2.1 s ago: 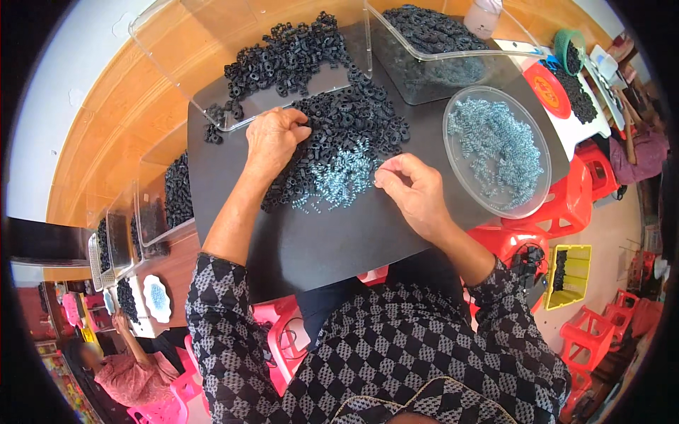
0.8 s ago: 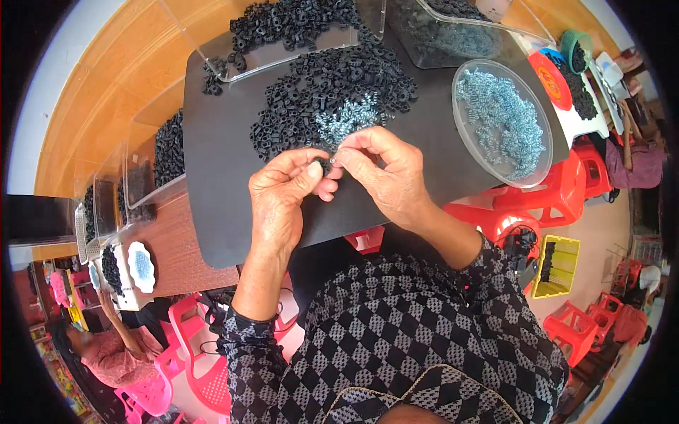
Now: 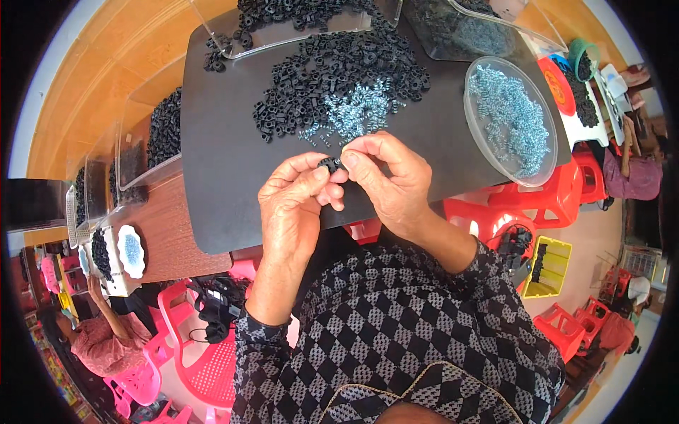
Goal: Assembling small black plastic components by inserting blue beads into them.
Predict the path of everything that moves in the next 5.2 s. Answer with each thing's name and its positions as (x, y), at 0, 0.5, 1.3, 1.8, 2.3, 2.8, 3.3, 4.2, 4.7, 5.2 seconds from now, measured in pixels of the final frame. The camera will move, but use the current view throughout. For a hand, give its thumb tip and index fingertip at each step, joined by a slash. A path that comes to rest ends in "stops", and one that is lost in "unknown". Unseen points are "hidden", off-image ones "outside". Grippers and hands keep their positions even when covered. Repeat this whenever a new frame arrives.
small black plastic ring part: (329, 164) (327, 177) (338, 180) (338, 179) (339, 182) (337, 185) (338, 185) (337, 175) (323, 174) (324, 178)
small blue coil bead: (339, 160) (339, 168) (339, 179) (340, 177) (340, 180) (338, 183) (339, 183) (340, 173) (323, 172) (324, 176)
left hand: (320, 168)/(323, 156) (325, 182)/(325, 167) (338, 184)/(338, 174) (338, 185)/(337, 173) (339, 187)/(338, 175) (338, 188)/(337, 176) (338, 189)/(336, 177) (340, 182)/(337, 168) (328, 180)/(321, 166) (327, 187)/(320, 173)
right hand: (343, 157)/(349, 153) (346, 191)/(340, 163) (407, 111)/(408, 105) (404, 107)/(408, 103) (411, 108)/(413, 103) (425, 96)/(428, 89) (426, 109)/(424, 100) (384, 165)/(391, 155) (344, 196)/(351, 181) (343, 202)/(353, 188)

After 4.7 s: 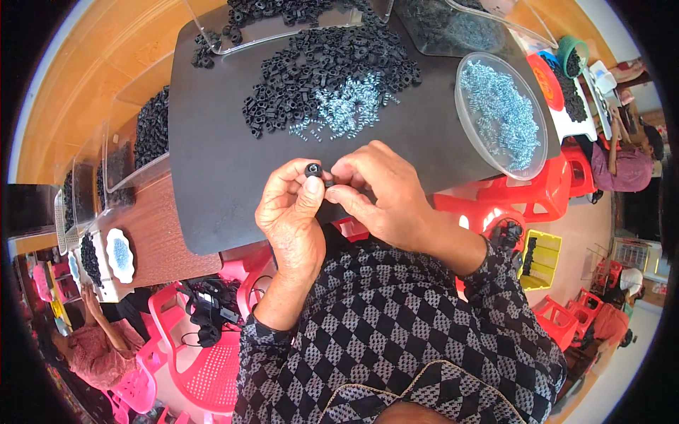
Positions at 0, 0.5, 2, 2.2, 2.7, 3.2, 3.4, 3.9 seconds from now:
small black plastic ring part: (313, 171) (314, 175) (332, 197) (335, 200) (337, 203) (339, 206) (338, 203) (334, 197)
small black plastic insert: (329, 184) (330, 185) (339, 194) (342, 195) (345, 199) (348, 203) (347, 201) (341, 194)
left hand: (318, 176)/(311, 162) (318, 184)/(310, 169) (335, 203)/(335, 187) (337, 204)/(337, 190) (341, 210)/(341, 196) (346, 212)/(341, 198) (344, 212)/(339, 198) (336, 201)/(335, 191)
right hand: (335, 192)/(343, 177) (334, 199)/(345, 185) (348, 196)/(362, 194) (350, 200)/(368, 196) (354, 205)/(371, 200) (366, 215)/(370, 208) (365, 218)/(365, 206) (353, 214)/(358, 201)

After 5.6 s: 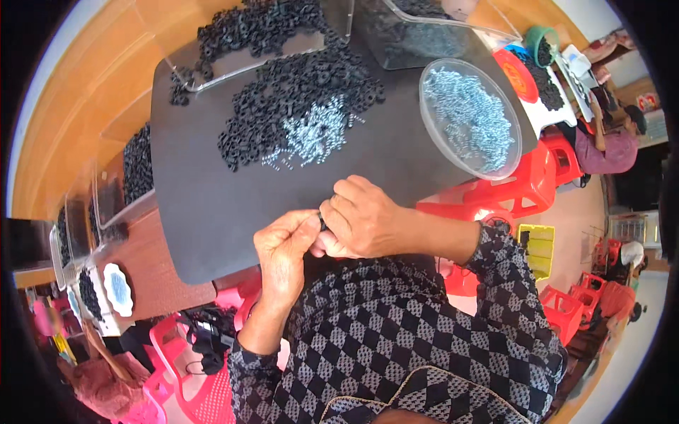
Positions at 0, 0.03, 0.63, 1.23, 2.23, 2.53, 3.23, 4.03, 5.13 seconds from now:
small black plastic ring part: hidden hidden hidden hidden (318, 176) (309, 187) (302, 198) (314, 206) (310, 200)
left hand: (314, 215)/(324, 215) (314, 215)/(324, 214) (243, 195)/(246, 189) (270, 183)/(272, 176) (320, 187)/(310, 170) (308, 194)/(302, 181) (298, 202)/(298, 191) (315, 212)/(314, 197) (310, 207)/(308, 190)
right hand: (330, 231)/(334, 212) (331, 229)/(337, 211) (442, 5)/(463, 8) (381, 100)/(384, 94) (330, 185)/(322, 161) (321, 203)/(317, 179) (370, 123)/(374, 119) (329, 203)/(332, 203) (324, 191)/(327, 203)

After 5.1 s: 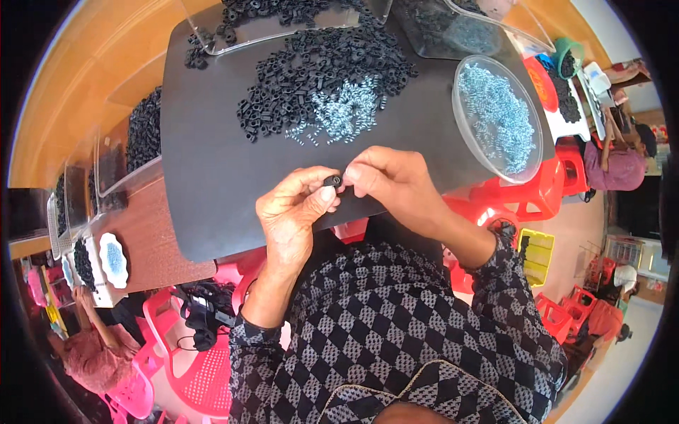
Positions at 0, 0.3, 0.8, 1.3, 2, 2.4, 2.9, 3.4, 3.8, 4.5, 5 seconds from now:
small black plastic ring part: (332, 182) (329, 183) (325, 185) (326, 185) (330, 185) (329, 186) (335, 181) (336, 188) (339, 195) (338, 200) (338, 204)
small black plastic insert: hidden hidden hidden hidden (402, 103) (382, 127) (344, 173) (346, 182) (349, 188) (350, 194) (348, 199)
left hand: (331, 189)/(331, 171) (330, 189)/(327, 171) (328, 192)/(325, 174) (328, 192)/(325, 175) (331, 193)/(328, 175) (330, 192)/(326, 175) (335, 189)/(334, 171) (338, 195)/(335, 176) (341, 202)/(340, 185) (343, 209)/(337, 189) (341, 208)/(339, 194)
right hand: (350, 174)/(349, 187) (346, 184)/(346, 181) (458, 124)/(465, 115) (454, 114)/(456, 109) (409, 106)/(407, 98) (404, 109)/(406, 101) (352, 174)/(352, 171) (356, 180)/(355, 177) (359, 192)/(360, 182) (360, 198)/(370, 202) (355, 206)/(370, 203)

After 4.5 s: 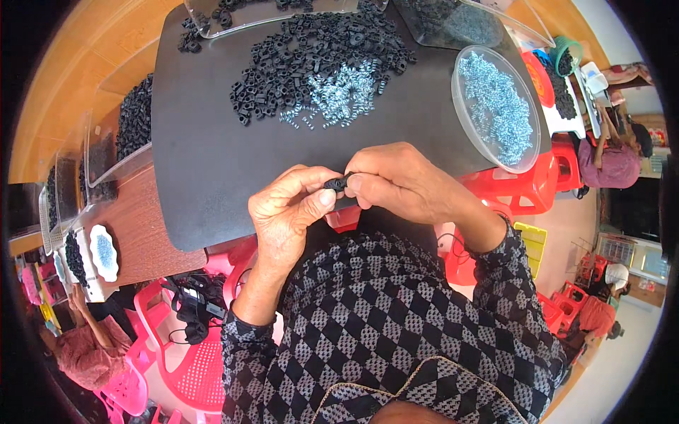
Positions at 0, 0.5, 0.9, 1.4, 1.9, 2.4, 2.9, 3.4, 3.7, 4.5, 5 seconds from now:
small black plastic ring part: hidden hidden hidden hidden hidden hidden hidden hidden hidden (347, 151) (333, 161)
left hand: (338, 195)/(333, 174) (336, 194)/(334, 179) (337, 194)/(332, 183) (336, 191)/(330, 176) (331, 181)/(330, 171) (339, 178)/(338, 170) (336, 174)/(342, 168) (255, 149)/(253, 137) (272, 144)/(269, 133) (349, 162)/(344, 133) (335, 166)/(327, 149)
right hand: (357, 183)/(367, 188) (351, 192)/(366, 189) (350, 200)/(360, 192) (348, 195)/(345, 170) (341, 198)/(350, 178) (345, 190)/(361, 182) (363, 167)/(380, 143) outside (409, 70)/(416, 59) (358, 155)/(349, 157) (359, 157)/(358, 161)

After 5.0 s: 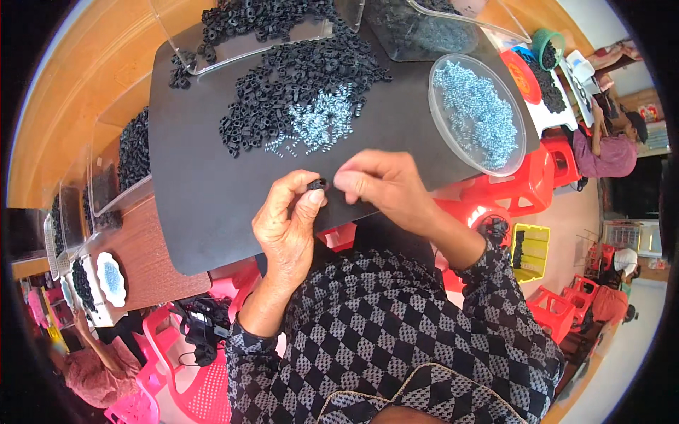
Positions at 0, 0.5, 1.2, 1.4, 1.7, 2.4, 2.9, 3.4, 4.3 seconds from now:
small black plastic ring part: (317, 185) (312, 186) (312, 186) (314, 187) (314, 189) (296, 190) (301, 190) (302, 188) (310, 190)
small blue coil bead: hidden hidden (334, 163) (322, 182) (315, 184) (298, 188) (303, 189) (305, 185) hidden
small black plastic insert: hidden hidden hidden hidden hidden hidden hidden (363, 94) (318, 184)
left hand: (319, 190)/(311, 175) (313, 192)/(309, 177) (314, 192)/(309, 175) (317, 194)/(311, 179) (318, 195)/(312, 181) (297, 196)/(294, 181) (302, 196)/(298, 182) (304, 194)/(299, 179) (312, 198)/(308, 180)
right hand: (341, 180)/(341, 184) (359, 115)/(372, 112) (344, 163)/(344, 150) (340, 179)/(332, 171) (335, 199)/(329, 186) (366, 119)/(363, 108) (368, 79)/(376, 75) (369, 97)/(368, 90) (329, 187)/(319, 177)

